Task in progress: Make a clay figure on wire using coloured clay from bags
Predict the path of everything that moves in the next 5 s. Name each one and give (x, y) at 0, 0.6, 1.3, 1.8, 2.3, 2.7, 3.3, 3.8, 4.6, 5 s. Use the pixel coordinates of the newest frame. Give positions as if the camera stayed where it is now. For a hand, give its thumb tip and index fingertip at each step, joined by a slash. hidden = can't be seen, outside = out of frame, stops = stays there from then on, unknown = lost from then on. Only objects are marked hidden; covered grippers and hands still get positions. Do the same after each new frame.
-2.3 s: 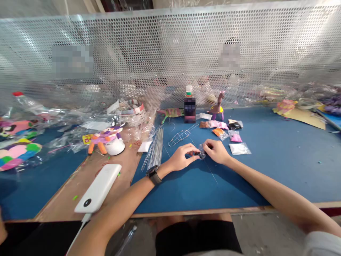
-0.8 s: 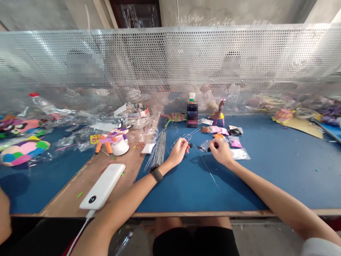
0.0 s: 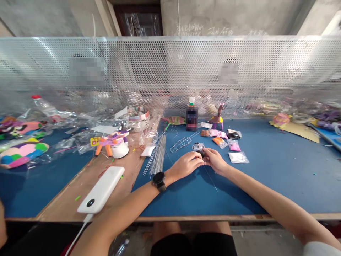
black clay lump: (201, 153) (195, 154) (207, 152) (212, 149) (214, 149) (205, 149) (210, 149) (208, 154) stops
small clear plastic clay bag: (198, 147) (201, 152) (198, 152) (201, 150) (192, 142) (194, 147) (198, 150) (195, 148) stops
left hand: (202, 165)/(203, 165) (197, 153)/(198, 153) (196, 157)/(199, 145) (204, 155)/(199, 149) (197, 146)/(194, 141) (200, 149)/(192, 144) (198, 147)/(196, 152) (193, 141)/(193, 145) (196, 146)/(194, 151) (197, 146)/(194, 150)
right hand: (201, 148)/(203, 152) (201, 147)/(202, 150) (209, 140)/(205, 150) (207, 135)/(212, 143) (213, 132)/(213, 146) (201, 144)/(206, 144) (200, 147)/(201, 152) (197, 151)/(199, 156) (199, 148)/(199, 149) (201, 152)/(200, 152)

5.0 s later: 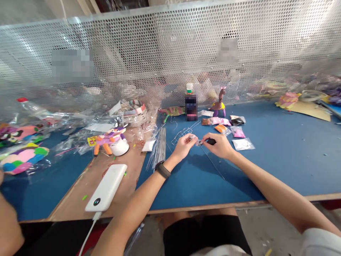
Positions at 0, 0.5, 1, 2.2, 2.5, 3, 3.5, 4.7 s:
small clear plastic clay bag: (197, 141) (186, 133) (192, 136) stops
left hand: (199, 137)/(196, 141) (185, 127)/(183, 130) (191, 131)/(190, 134) stops
right hand: (203, 142)/(202, 142) (201, 140)/(201, 139) (205, 133)/(209, 141) (211, 129)/(209, 141) (211, 130)/(213, 143) (207, 133)/(208, 124) (206, 134)/(202, 132) (207, 137)/(201, 130)

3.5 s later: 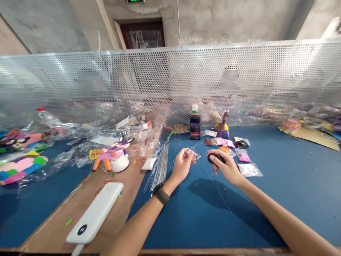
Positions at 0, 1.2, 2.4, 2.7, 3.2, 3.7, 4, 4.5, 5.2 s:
black clay lump: (214, 159) (216, 161) (218, 156) (222, 153) (217, 156) (212, 162) (213, 161) (210, 159) (208, 162)
small clear plastic clay bag: (195, 156) (197, 157) (196, 158) (195, 156) (196, 158) (201, 159) stops
left hand: (194, 151)/(192, 154) (197, 152)/(194, 155) (196, 152)/(193, 155) (195, 152)/(192, 155) (196, 153)/(194, 155) (199, 154)/(194, 155) (200, 155)/(196, 156) (199, 155)/(194, 155) (202, 159)/(198, 161)
right hand: (210, 156)/(207, 153) (212, 160)/(206, 151) (218, 149)/(211, 158) (213, 153)/(213, 141) (213, 155)/(213, 141) (206, 162)/(206, 148) (207, 160)/(202, 158) (213, 153)/(207, 153) (209, 158)/(204, 156)

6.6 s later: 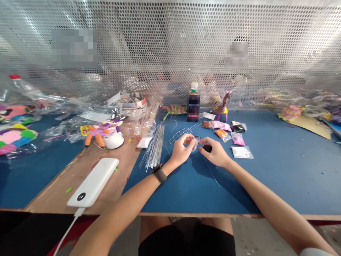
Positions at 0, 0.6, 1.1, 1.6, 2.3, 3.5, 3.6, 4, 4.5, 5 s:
black clay lump: (207, 148) (207, 148) (209, 147) (210, 147) (206, 149) (212, 147) (213, 145) (210, 146) (208, 145) (200, 144)
small clear plastic clay bag: (195, 142) (196, 144) (199, 151) (200, 148) (194, 146) (198, 146) (199, 147) (200, 149) (202, 140) (203, 135)
left hand: (195, 139)/(194, 140) (196, 140)/(198, 138) (197, 143)/(201, 142) (198, 142)/(200, 141) (193, 138)/(194, 140) (194, 139)/(195, 138) (196, 140)/(197, 140) (198, 141)/(198, 142) (195, 136)/(194, 137) (201, 144)/(199, 139)
right hand: (200, 148)/(200, 145) (201, 142)/(200, 144) (201, 144)/(198, 145) (201, 143)/(199, 144) (195, 148)/(195, 151) (201, 147)/(200, 146) (202, 144)/(202, 141) (201, 144)/(202, 145) (204, 137)/(206, 139) (205, 136)/(206, 141)

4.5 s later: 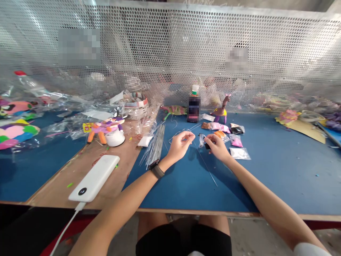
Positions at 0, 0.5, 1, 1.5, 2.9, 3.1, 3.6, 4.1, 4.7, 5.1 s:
black clay lump: (207, 145) (199, 144) (192, 141) (189, 141) stops
small clear plastic clay bag: (201, 141) (202, 136) (202, 136) (201, 139) (199, 147) (199, 147) stops
left hand: (195, 136)/(194, 138) (200, 144)/(198, 140) (192, 137)/(192, 137) (197, 139)/(196, 139) (200, 143)/(196, 150) (200, 142)/(195, 149) (201, 142)/(194, 150) (200, 142)/(193, 151) stops
right hand: (204, 138)/(206, 140) (205, 137)/(205, 141) (206, 135)/(207, 139) (202, 140)/(205, 141) (196, 147)/(197, 154) (198, 146)/(199, 154) (195, 150)/(200, 159) (196, 148)/(197, 156) (196, 153)/(199, 156) (196, 155)/(187, 150)

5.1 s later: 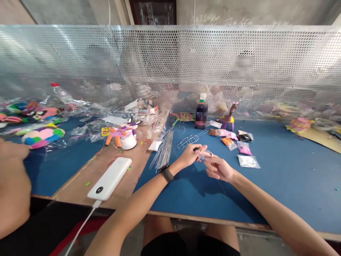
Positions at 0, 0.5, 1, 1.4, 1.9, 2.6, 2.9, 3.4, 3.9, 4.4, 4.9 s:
black clay lump: (196, 149) (195, 147) (194, 147) (192, 145) (208, 151) (195, 142) (195, 142) (195, 142) (196, 146) (202, 143) (207, 146)
small clear plastic clay bag: (205, 154) (205, 152) (203, 149) (205, 147) (210, 151) (213, 143) (211, 145) (211, 142) (208, 146) (210, 146) (212, 147)
left hand: (208, 146)/(201, 156) (193, 134)/(202, 144) (194, 136)/(197, 146) (191, 135)/(194, 146) (209, 155)/(213, 149) (195, 136)/(198, 144) unknown
right hand: (204, 160)/(195, 155) (203, 158)/(196, 151) (202, 158)/(195, 151) (206, 150)/(199, 150) (205, 157)/(204, 158) (214, 148)/(208, 145) (211, 151)/(205, 147) (212, 145)/(209, 145) (207, 149)/(206, 149) (209, 147)/(205, 148) (207, 151)/(210, 154)

